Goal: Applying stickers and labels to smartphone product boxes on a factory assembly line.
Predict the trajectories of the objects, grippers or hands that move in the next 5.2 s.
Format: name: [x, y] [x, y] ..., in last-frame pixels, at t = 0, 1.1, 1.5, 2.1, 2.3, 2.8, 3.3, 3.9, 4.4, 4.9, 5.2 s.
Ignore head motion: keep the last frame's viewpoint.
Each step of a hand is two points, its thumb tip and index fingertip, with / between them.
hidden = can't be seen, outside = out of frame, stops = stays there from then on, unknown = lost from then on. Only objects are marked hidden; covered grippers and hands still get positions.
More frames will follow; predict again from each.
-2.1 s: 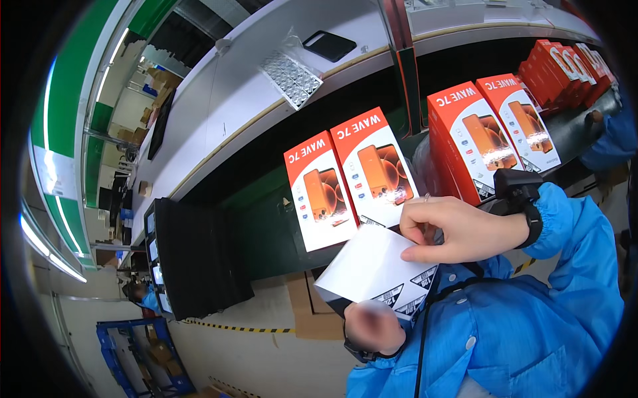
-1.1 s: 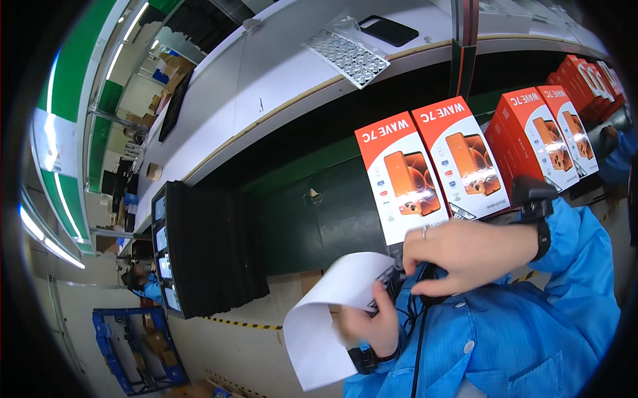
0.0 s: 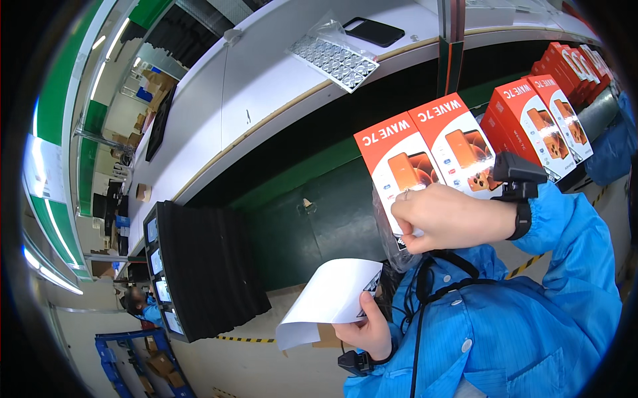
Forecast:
nearly empty white sticker backing sheet: [332, 294] [502, 160] [579, 186] [520, 112] [501, 114] [480, 134] [466, 148] [582, 131] [593, 202] [557, 269] [549, 259]
pair of red-and-white WAVE 7C boxes: [429, 159] [546, 116] [601, 132] [532, 85] [519, 91] [504, 116] [486, 109] [543, 80] stops
pair of red-and-white WAVE 7C boxes: [546, 124] [553, 181] [550, 146] [545, 118] [530, 119] [514, 128] [501, 135] [542, 106] stops
black triangular sticker: [401, 242] [563, 156] hidden hidden hidden hidden hidden hidden hidden hidden hidden
black triangular sticker: hidden hidden hidden hidden hidden hidden hidden hidden [601, 192] [587, 239] [578, 237]
left hand: [362, 295]/[332, 291] [518, 173]/[508, 157] [585, 186]/[571, 164] [528, 115]/[527, 112] [514, 117]/[513, 117] [501, 131]/[498, 128] [489, 131]/[482, 126] [590, 139]/[582, 133] [598, 199]/[590, 199] [575, 247]/[570, 247] [565, 247]/[558, 247]
right hand: [408, 239]/[410, 225] [583, 151]/[575, 124] unknown

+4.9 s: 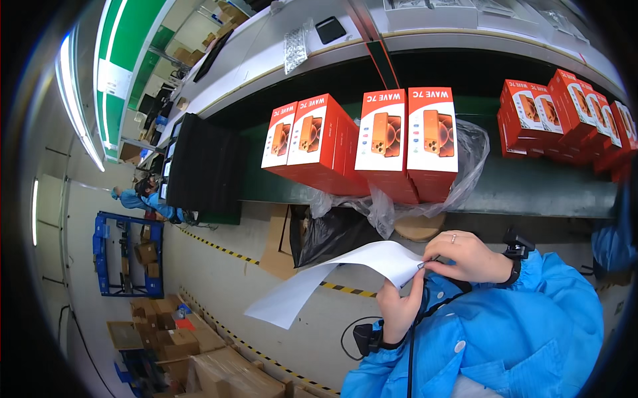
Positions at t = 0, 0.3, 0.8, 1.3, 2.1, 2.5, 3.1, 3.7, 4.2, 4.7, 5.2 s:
nearly empty white sticker backing sheet: [359, 261] [361, 247] [345, 214] [351, 210] [365, 191] [320, 203] [304, 188] [303, 186] [301, 189] [252, 238] [295, 218]
black triangular sticker: [421, 266] [409, 254] [417, 167] [414, 174] [415, 167] stops
black triangular sticker: hidden hidden hidden hidden [380, 215] [368, 197] [350, 169] [358, 165] stops
left hand: [420, 272]/[408, 264] [402, 259]/[394, 253] [368, 227]/[359, 227] [367, 222]/[361, 224] [380, 224]/[373, 214] [354, 218]/[347, 207] [314, 197]/[322, 195] [306, 197]/[313, 195] [302, 202]/[307, 199] [267, 238]/[266, 238] [311, 244]/[308, 237]
right hand: [430, 268]/[429, 258] [416, 256]/[417, 248] [423, 162]/[428, 164] [422, 171]/[427, 171] [396, 195]/[395, 181] [360, 208]/[352, 194] [359, 178]/[369, 177] [372, 167]/[377, 171] [370, 170]/[380, 163] [375, 161]/[391, 158] [383, 168]/[394, 170]

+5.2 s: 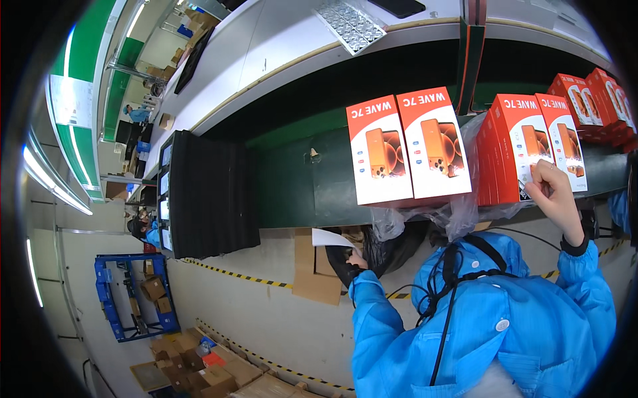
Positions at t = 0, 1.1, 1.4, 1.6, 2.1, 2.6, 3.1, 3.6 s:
nearly empty white sticker backing sheet: [331, 239] [340, 255] stops
full sheet of black triangular stickers: hidden [345, 12] [333, 19] [332, 15] [335, 14] [515, 92] [576, 188] [566, 216]
left hand: [355, 263]/[349, 256] [362, 45]/[361, 42] [340, 46]/[338, 47] [339, 45]/[336, 46] [342, 38]/[339, 39] [477, 170]/[489, 158] [510, 261]/[513, 247] [524, 232]/[523, 222]
right hand: [526, 188]/[541, 190] [556, 224]/[564, 223] [588, 222]/[590, 229] [588, 222]/[589, 231] [584, 224]/[584, 232] [566, 262]/[552, 241] [584, 174]/[577, 155] [556, 204]/[551, 204]

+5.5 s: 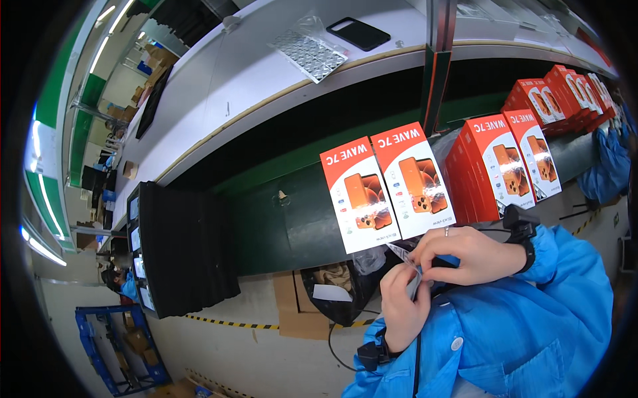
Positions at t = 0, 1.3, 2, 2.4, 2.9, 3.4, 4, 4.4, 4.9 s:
full sheet of black triangular stickers: [409, 269] [374, 279] [380, 283] [369, 292] [341, 278] [332, 279] [335, 283] [377, 246] [500, 244]
pair of red-and-white WAVE 7C boxes: [387, 188] [387, 188] [387, 188] [387, 188] [387, 188] [387, 188] [387, 188] [393, 187] [527, 155]
black triangular sticker: [416, 267] [407, 231] [408, 228] [408, 228] hidden hidden hidden hidden hidden
black triangular sticker: hidden hidden hidden [371, 279] [349, 264] [352, 245] [353, 240] hidden hidden
left hand: [422, 275]/[410, 267] [375, 288]/[359, 288] [386, 289]/[363, 283] [373, 288]/[358, 283] [331, 281]/[323, 280] [324, 282]/[317, 280] [313, 295]/[310, 290] [341, 236]/[338, 215] [480, 208]/[480, 195]
right hand: [430, 275]/[432, 265] [411, 227]/[416, 218] [400, 283]/[398, 269] [384, 285]/[387, 275] [361, 267]/[365, 257] [366, 240]/[371, 240] [377, 240]/[381, 222] [433, 226]/[444, 188] [551, 184]/[551, 162]

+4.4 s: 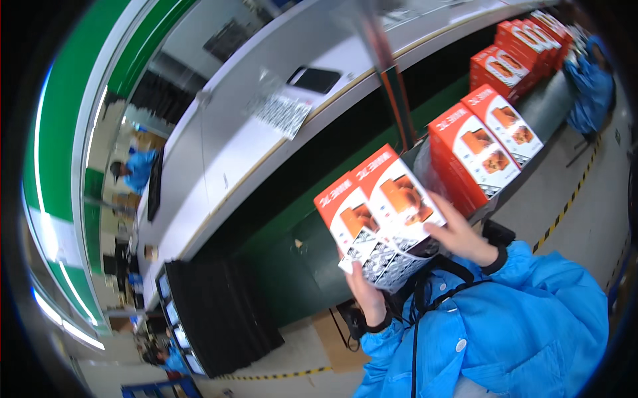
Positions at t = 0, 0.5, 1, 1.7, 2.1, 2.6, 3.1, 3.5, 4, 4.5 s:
full sheet of black triangular stickers: [387, 264] [499, 221] [549, 142] [511, 89] [527, 102] [540, 143] [522, 189] [524, 198] [529, 169] [523, 154]
pair of red-and-white WAVE 7C boxes: [379, 209] [488, 130] [539, 70] [502, 49] stops
pair of red-and-white WAVE 7C boxes: [488, 139] [488, 139] [565, 111] [512, 79] [498, 71] stops
black triangular sticker: hidden hidden hidden hidden hidden hidden [532, 185] [531, 184] [535, 149] [528, 134]
left hand: [351, 265]/[344, 248] [466, 197]/[464, 184] [535, 132]/[521, 121] [494, 71]/[491, 70] [513, 94]/[507, 89] [545, 147]/[531, 141] [529, 196]/[515, 198] [523, 201]/[506, 190] [526, 163]/[500, 156] [519, 145]/[489, 137]
right hand: [427, 229]/[426, 193] [527, 143]/[520, 122] [572, 81]/[549, 68] [520, 73]/[519, 75] [543, 102]/[537, 101] [551, 149]/[547, 148] [537, 187]/[534, 174] [538, 188]/[534, 180] [541, 156]/[539, 153] [533, 141]/[531, 139]

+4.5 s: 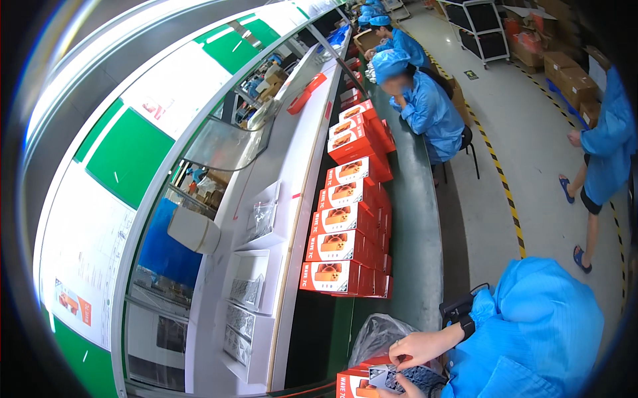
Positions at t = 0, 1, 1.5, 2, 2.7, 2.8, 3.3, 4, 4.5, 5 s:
full sheet of black triangular stickers: [404, 379] outside outside outside outside outside outside outside outside outside
black triangular sticker: [393, 368] outside outside outside hidden hidden hidden hidden hidden outside
left hand: [396, 376]/[372, 384] outside outside outside outside outside outside outside outside outside
right hand: [401, 370]/[400, 364] outside/[398, 394] [399, 397]/[400, 392] [401, 397]/[398, 392] outside outside outside outside outside outside

